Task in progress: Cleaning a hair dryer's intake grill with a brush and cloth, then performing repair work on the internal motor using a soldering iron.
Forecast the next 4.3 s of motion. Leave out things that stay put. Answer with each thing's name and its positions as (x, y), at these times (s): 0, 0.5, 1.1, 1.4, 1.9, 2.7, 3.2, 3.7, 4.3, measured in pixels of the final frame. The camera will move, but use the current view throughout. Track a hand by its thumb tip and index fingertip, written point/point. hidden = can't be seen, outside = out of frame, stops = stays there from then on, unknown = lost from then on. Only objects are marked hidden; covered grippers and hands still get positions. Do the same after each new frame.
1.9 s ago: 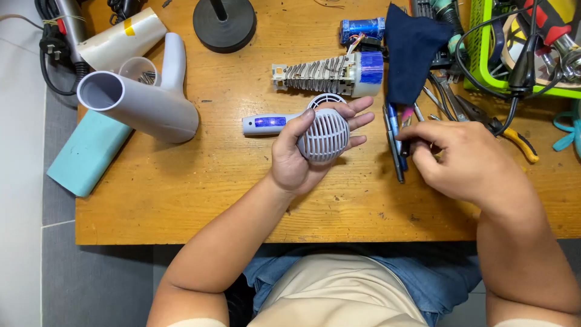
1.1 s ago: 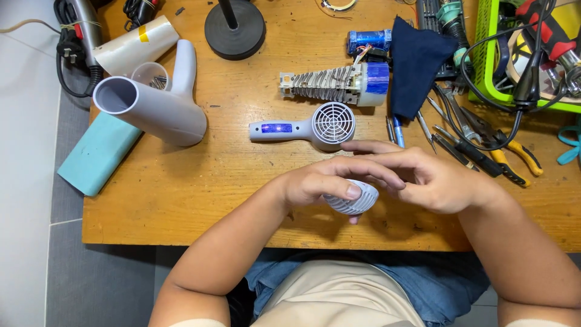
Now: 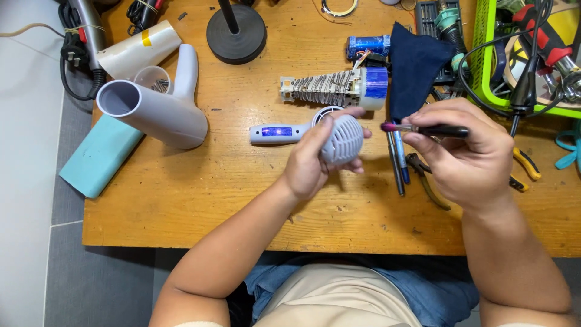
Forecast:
lavender domed intake grill: (342, 140) (354, 157) (353, 160) (352, 160) (361, 155) (356, 143) (355, 143) stops
pink-bristled brush with black handle: (424, 130) (408, 151) (402, 164) (397, 167) (414, 162) (406, 169) (388, 175) (414, 164) (409, 171)
left hand: (332, 119)/(362, 113) (347, 133)/(377, 141) (351, 134)/(375, 144) (347, 133)/(373, 143) (358, 143)/(373, 128) (346, 133)/(357, 117) (339, 124)/(357, 109) (337, 129)/(358, 115) (336, 129)/(358, 118)
right hand: (403, 133)/(416, 121) (390, 160)/(397, 149) (383, 168)/(389, 163) (377, 171)/(383, 168) (393, 165)/(401, 162) (398, 177)/(392, 174) (380, 193)/(376, 180) (411, 183)/(407, 163) (406, 187)/(400, 169)

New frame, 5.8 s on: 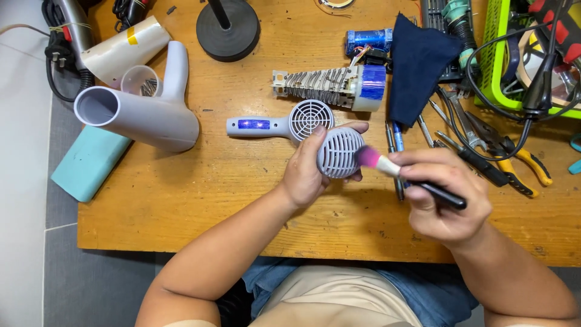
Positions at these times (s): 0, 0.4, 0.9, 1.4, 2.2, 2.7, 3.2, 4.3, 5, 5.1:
pink-bristled brush with black handle: (410, 179) (394, 191) (411, 177) (414, 176) (397, 184) (408, 182) (400, 186) (407, 186) (388, 200) (390, 200)
left hand: (320, 125)/(362, 124) (316, 126)/(362, 130) (319, 129)/(365, 134) (315, 130)/(360, 135) (314, 129)/(358, 132) (318, 133)/(361, 139) (322, 135)/(363, 143) (321, 136)/(362, 142) (315, 129)/(357, 137) (316, 130)/(359, 137)
right hand: (405, 190)/(396, 174) (377, 199)/(374, 188) (399, 188)/(393, 175) (401, 183)/(398, 169) (387, 195)/(385, 175) (396, 189)/(395, 172) (386, 196)/(384, 179) (395, 195)/(393, 175) (376, 212)/(374, 196) (377, 212)/(375, 196)

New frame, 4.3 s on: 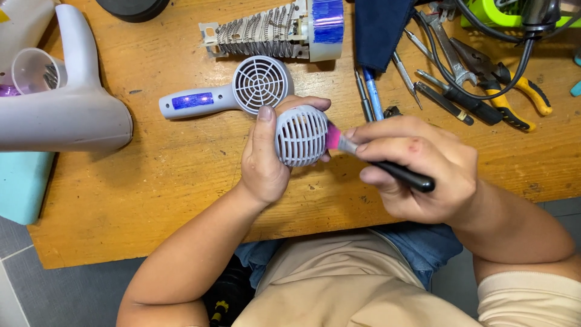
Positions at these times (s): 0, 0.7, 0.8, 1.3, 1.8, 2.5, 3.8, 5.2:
pink-bristled brush with black handle: (378, 161) (357, 180) (359, 180) (360, 189) (362, 188) (369, 183) (356, 186) (352, 191)
left hand: (265, 109)/(323, 104) (258, 100)/(316, 98) (259, 101)/(319, 98) (257, 97)/(319, 98) (262, 104)/(323, 104) (280, 110)/(333, 113) (267, 108)/(321, 104) (275, 109)/(326, 107)
right hand: (363, 176)/(360, 148) (344, 198)/(340, 176) (345, 198)/(342, 176) (351, 208)/(345, 188) (345, 206)/(347, 184) (353, 203)/(349, 179) (344, 206)/(340, 184) (339, 207)/(338, 185)

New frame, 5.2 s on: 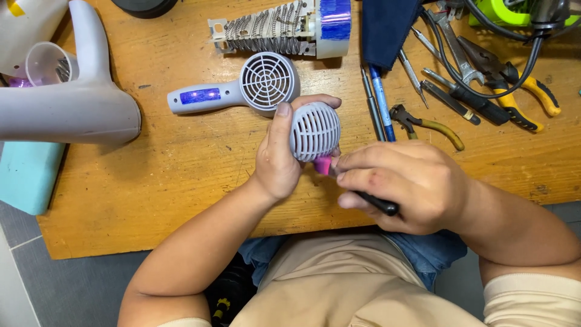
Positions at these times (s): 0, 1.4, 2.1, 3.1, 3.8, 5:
lavender domed intake grill: (315, 132) (325, 131) (317, 127) (319, 121) (313, 119) (321, 126)
pink-bristled brush with black handle: (356, 187) (368, 164) (369, 168) (369, 172) (385, 162) (378, 165)
left hand: (282, 106)/(331, 105) (311, 116)/(336, 99) (290, 109)/(331, 96) (301, 111)/(324, 86) (285, 102)/(320, 83) (305, 109)/(336, 95)
right hand: (343, 203)/(343, 181) (359, 187)/(354, 162) (356, 180)/(351, 165) (351, 192)/(352, 166) (374, 183)/(375, 153) (358, 186)/(363, 156)

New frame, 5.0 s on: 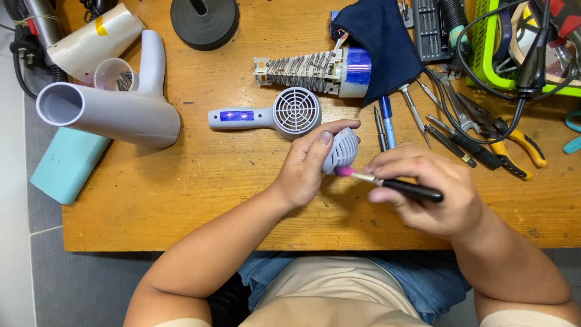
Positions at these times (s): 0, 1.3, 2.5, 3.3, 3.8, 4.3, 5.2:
lavender domed intake grill: (340, 150) (339, 155) (342, 160) (321, 137) (327, 142) (334, 152) (329, 143)
pink-bristled brush with black handle: (389, 183) (382, 186) (386, 178) (334, 197) (356, 196) (361, 186) (357, 202)
left hand: (329, 134)/(355, 126) (323, 132)/(358, 139) (330, 138)/(361, 142) (283, 114)/(334, 112) (304, 114)/(347, 115) (313, 122)/(350, 130) (301, 113)/(347, 117)
right hand: (371, 200)/(376, 175) (366, 200)/(367, 182) (369, 191)/(369, 172) (320, 206)/(322, 194) (335, 203)/(338, 193) (343, 194)/(348, 182) (339, 212)/(341, 200)

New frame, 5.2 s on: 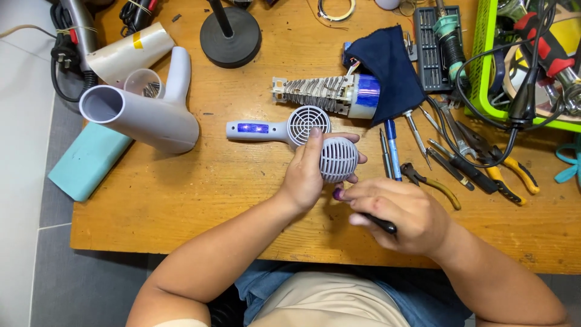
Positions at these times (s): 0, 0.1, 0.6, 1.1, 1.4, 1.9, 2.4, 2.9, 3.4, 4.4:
lavender domed intake grill: (338, 159) (339, 159) (336, 159) (337, 163) (338, 162) (335, 155) (353, 160) (353, 160) (350, 166) (354, 170)
pink-bristled brush with black handle: (365, 212) (380, 206) (371, 205) (399, 192) (376, 199) (412, 185) (403, 176) (388, 182) (390, 173) (375, 187)
left hand: (314, 130)/(355, 137) (315, 130)/(355, 137) (314, 129)/(355, 139) (313, 131)/(355, 143) (315, 130)/(358, 142) (309, 130)/(344, 121) (370, 197)/(333, 119) (347, 164)/(361, 127) (340, 151)/(368, 139) (341, 159)/(368, 148)
right hand: (348, 219)/(349, 209) (362, 210)/(360, 199) (352, 210)/(349, 200) (386, 199)/(385, 185) (355, 207)/(354, 199) (397, 193)/(399, 180) (386, 180)/(387, 170) (372, 190)/(372, 180) (379, 181)/(377, 163) (361, 190)/(357, 187)

